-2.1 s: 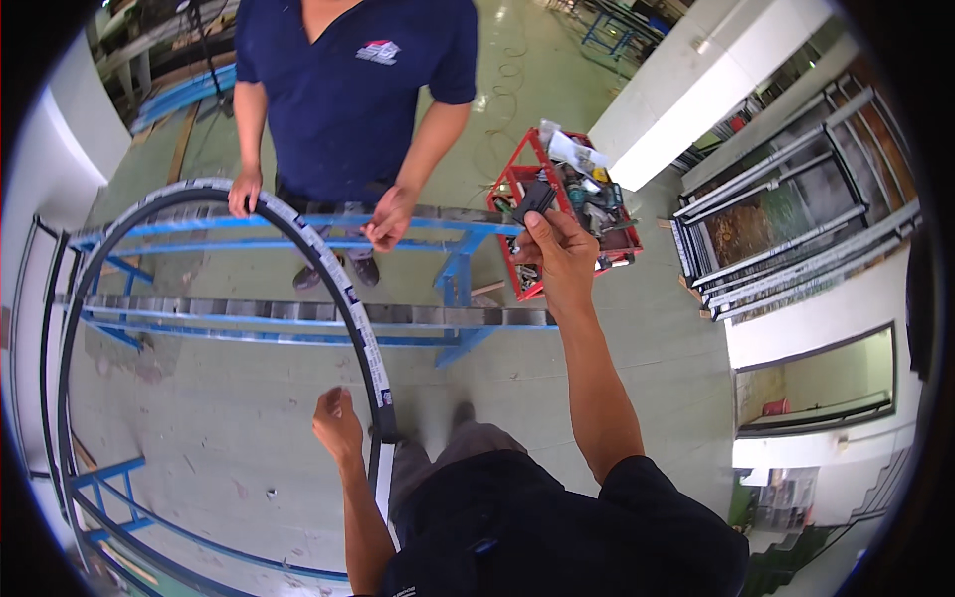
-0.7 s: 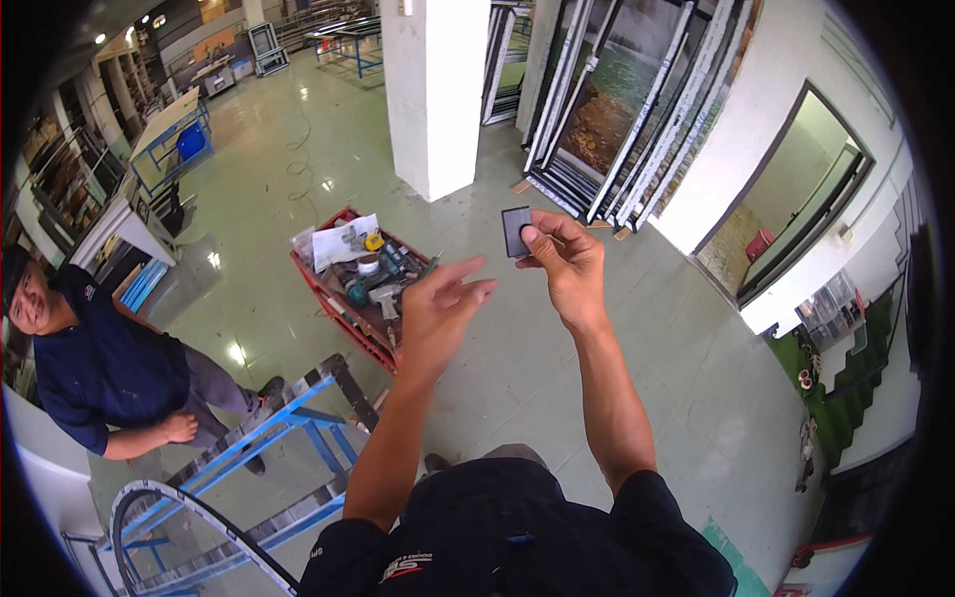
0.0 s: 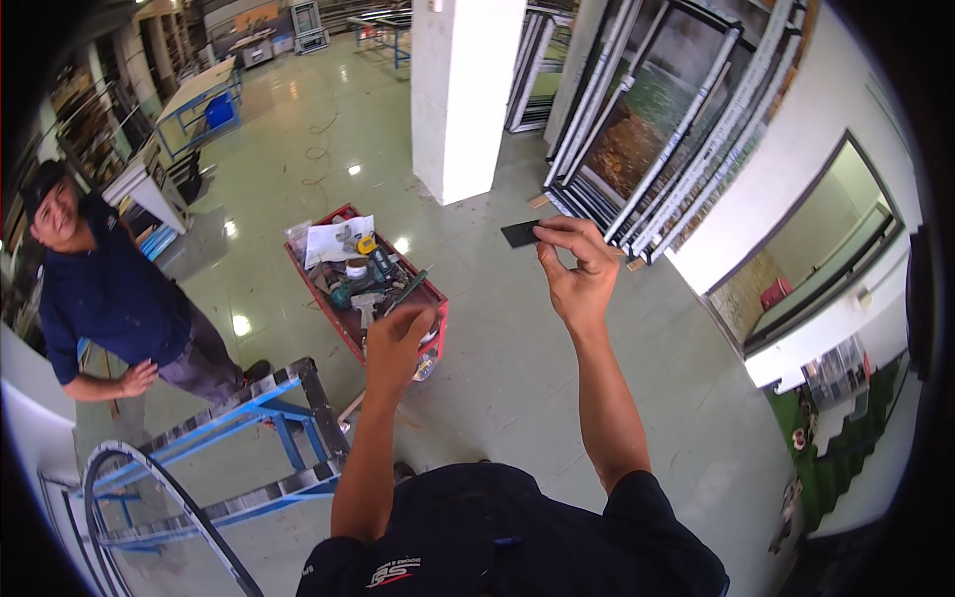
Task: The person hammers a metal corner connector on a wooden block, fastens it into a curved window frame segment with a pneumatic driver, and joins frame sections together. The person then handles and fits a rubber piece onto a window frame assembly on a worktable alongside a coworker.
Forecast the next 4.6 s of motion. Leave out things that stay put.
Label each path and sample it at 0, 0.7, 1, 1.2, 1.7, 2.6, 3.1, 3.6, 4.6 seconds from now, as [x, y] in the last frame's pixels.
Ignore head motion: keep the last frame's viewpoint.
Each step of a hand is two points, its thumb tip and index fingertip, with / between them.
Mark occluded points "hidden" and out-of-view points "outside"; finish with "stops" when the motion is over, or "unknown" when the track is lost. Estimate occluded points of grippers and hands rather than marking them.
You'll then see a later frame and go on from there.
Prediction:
small flat black rubber piece: [521, 234] [478, 247] [470, 245] [458, 242] [466, 231] [532, 158] [472, 103] [405, 95] [394, 90]
left hand: [427, 316]/[433, 314] [475, 264]/[470, 253] [465, 261]/[460, 249] [454, 258]/[452, 246] [457, 240]/[457, 235] [382, 460]/[386, 461] [365, 526]/[363, 523] [359, 520]/[347, 511] [401, 509]/[399, 505]
right hand: [538, 244]/[539, 230] [513, 245]/[517, 220] [487, 241]/[485, 222] [475, 236]/[471, 218] [481, 227]/[477, 205] [541, 165]/[545, 167] [478, 109]/[484, 106] [415, 99]/[425, 95] [399, 90]/[405, 85]

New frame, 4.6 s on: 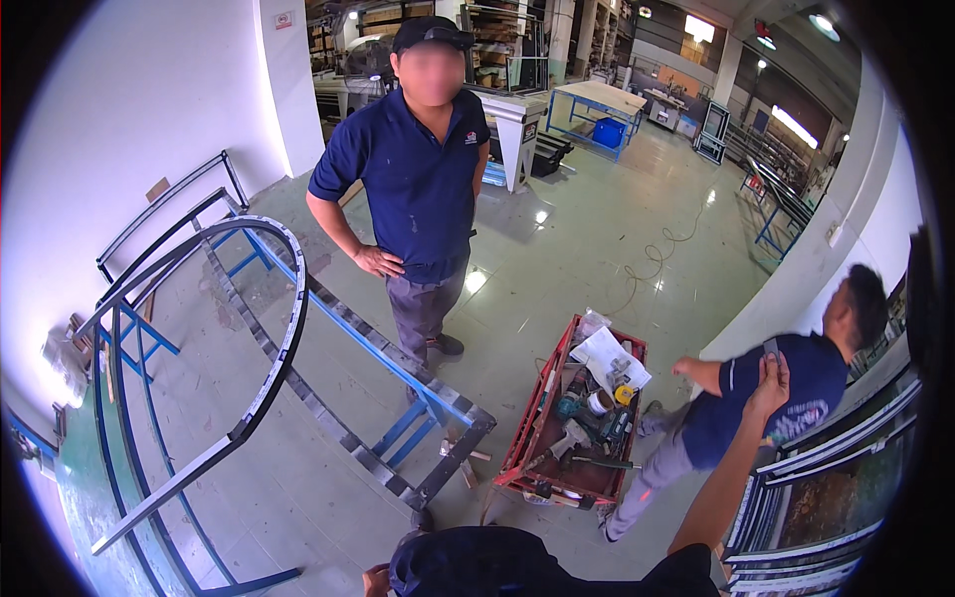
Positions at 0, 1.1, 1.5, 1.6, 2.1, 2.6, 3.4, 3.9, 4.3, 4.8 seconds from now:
small flat black rubber piece: [771, 349] [783, 363] [784, 364] [785, 361] [796, 362] [832, 377] [811, 367] [797, 357] [802, 375] [815, 395]
left hand: [391, 565]/[395, 560] [373, 551]/[374, 550] [376, 551]/[376, 550] [375, 551]/[376, 551] [373, 548]/[375, 548] [373, 548]/[375, 549] [365, 546]/[367, 547] [361, 545]/[363, 546] [357, 539]/[361, 539] [419, 522]/[421, 516]
right hand: [774, 357]/[780, 353] [782, 370]/[786, 368] [785, 372]/[788, 371] [785, 370]/[788, 369] [800, 372]/[802, 371] [828, 379]/[829, 383] [810, 376]/[809, 384] [798, 365]/[799, 372] [800, 383]/[802, 390] [814, 407]/[815, 405]

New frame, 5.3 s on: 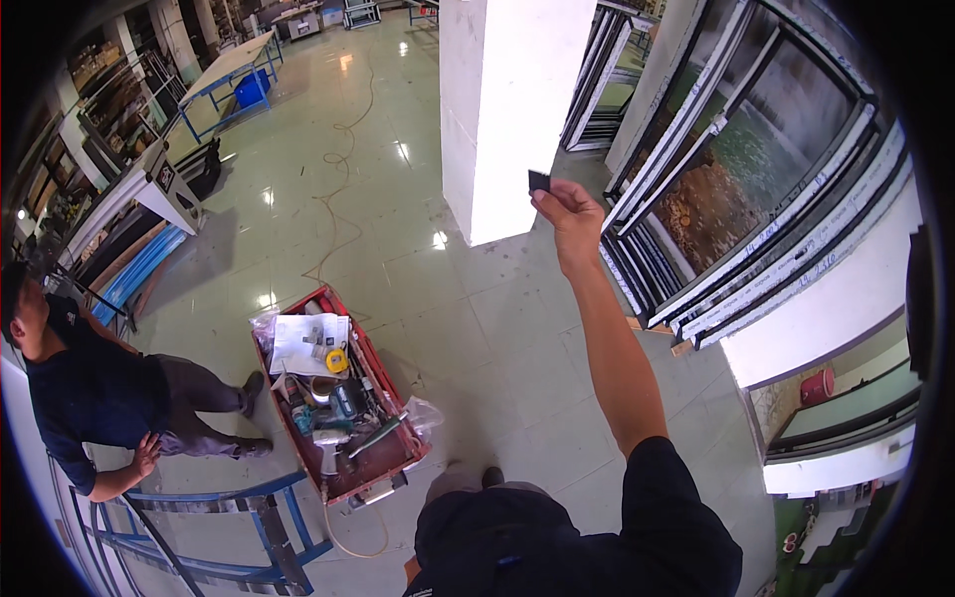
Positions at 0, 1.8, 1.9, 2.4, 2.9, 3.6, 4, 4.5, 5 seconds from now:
small flat black rubber piece: [539, 184] [388, 10] [392, 8] [404, 6] [403, 6] outside outside outside outside
left hand: [400, 553]/[397, 546] [351, 89]/[350, 92] [362, 56]/[362, 58] [404, 4]/[404, 6] [403, 6]/[402, 8] [414, 1]/[413, 1] outside outside [414, 6]/[415, 6]
right hand: [537, 196]/[542, 184] [386, 12]/[387, 13] [391, 10]/[393, 10] [408, 5]/[408, 7] [404, 5]/[405, 3] outside outside outside outside

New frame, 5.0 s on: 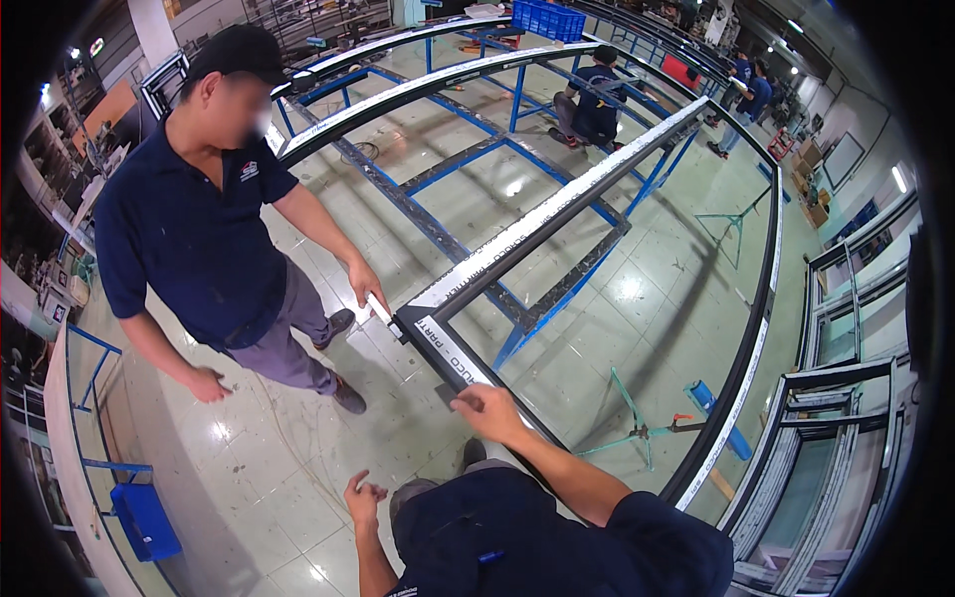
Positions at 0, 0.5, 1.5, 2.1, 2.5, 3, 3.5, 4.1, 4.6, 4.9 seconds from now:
small flat black rubber piece: [448, 396] [473, 346] [492, 352] [507, 379] [513, 394] [516, 401] [513, 397] [376, 214] [362, 205] [372, 197]
left hand: [371, 484]/[370, 470] [377, 527]/[372, 521] [305, 488]/[308, 485] [293, 486]/[297, 486] [297, 465]/[300, 469] [296, 401]/[298, 410] [304, 442]/[308, 443] [298, 497]/[305, 495] [307, 491]/[310, 491] [306, 491]/[310, 492]
right hand: [456, 405]/[464, 400] [476, 355]/[478, 359] [492, 359]/[495, 366] [497, 382]/[502, 390] [507, 395]/[514, 405] [512, 399]/[518, 411] [509, 403]/[516, 413] [373, 227]/[389, 224] [358, 217]/[374, 213] [366, 207]/[379, 205]

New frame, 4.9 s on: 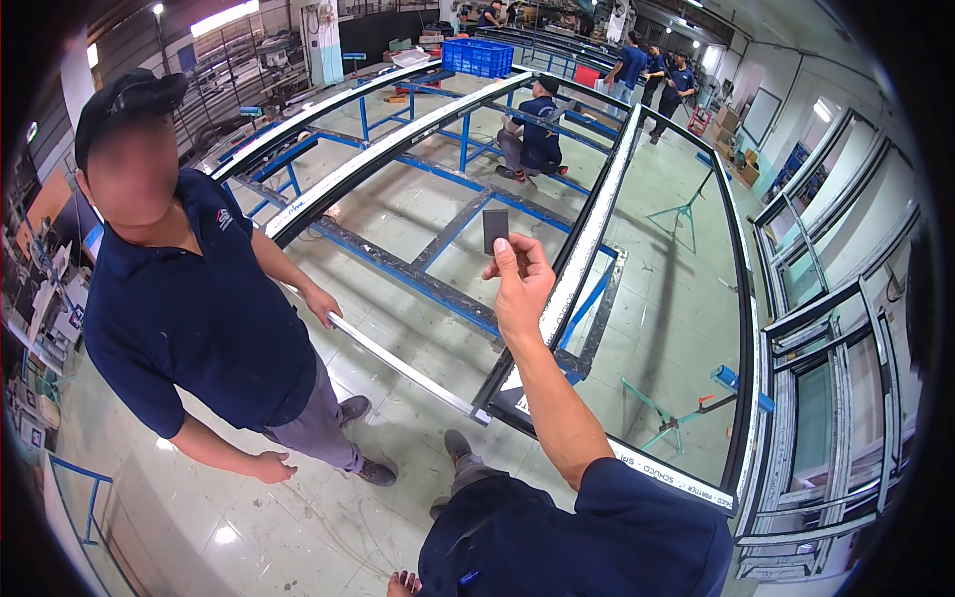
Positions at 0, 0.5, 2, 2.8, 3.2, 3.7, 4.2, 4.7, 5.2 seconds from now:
small flat black rubber piece: [495, 231] [487, 223] hidden [502, 222] [493, 251] [466, 242] [387, 151] [400, 142] [417, 135]
left hand: [401, 569]/[400, 569] [398, 560]/[398, 563] [389, 565]/[389, 565] [384, 563]/[384, 560] [415, 408]/[416, 405] [461, 244]/[457, 245] [378, 153]/[381, 147] [399, 147]/[395, 144] [420, 133]/[418, 131]

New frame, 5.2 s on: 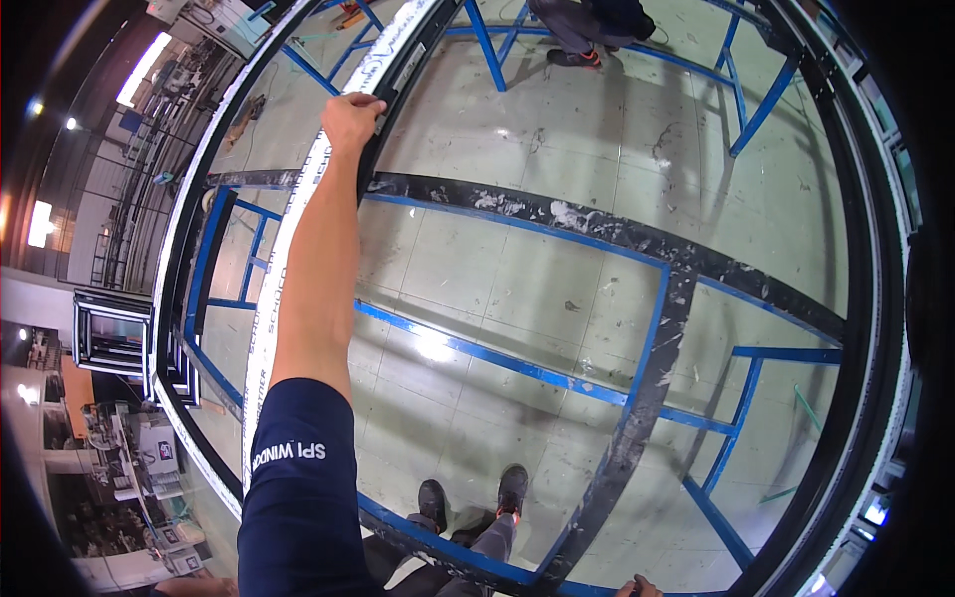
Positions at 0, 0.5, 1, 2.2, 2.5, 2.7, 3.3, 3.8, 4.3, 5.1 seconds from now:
small flat black rubber piece: [379, 113] [380, 104] [371, 103] [372, 291] [342, 482] [312, 590] outside hidden hidden hidden
left hand: [383, 104]/[373, 101] [383, 95]/[372, 95] [376, 98]/[365, 96] [370, 301]/[365, 277] [338, 499]/[341, 477] outside/[310, 583] outside unknown
right hand: [631, 579]/[640, 573] [632, 577]/[638, 575] [631, 582]/[638, 578] [631, 596]/[637, 591] stops

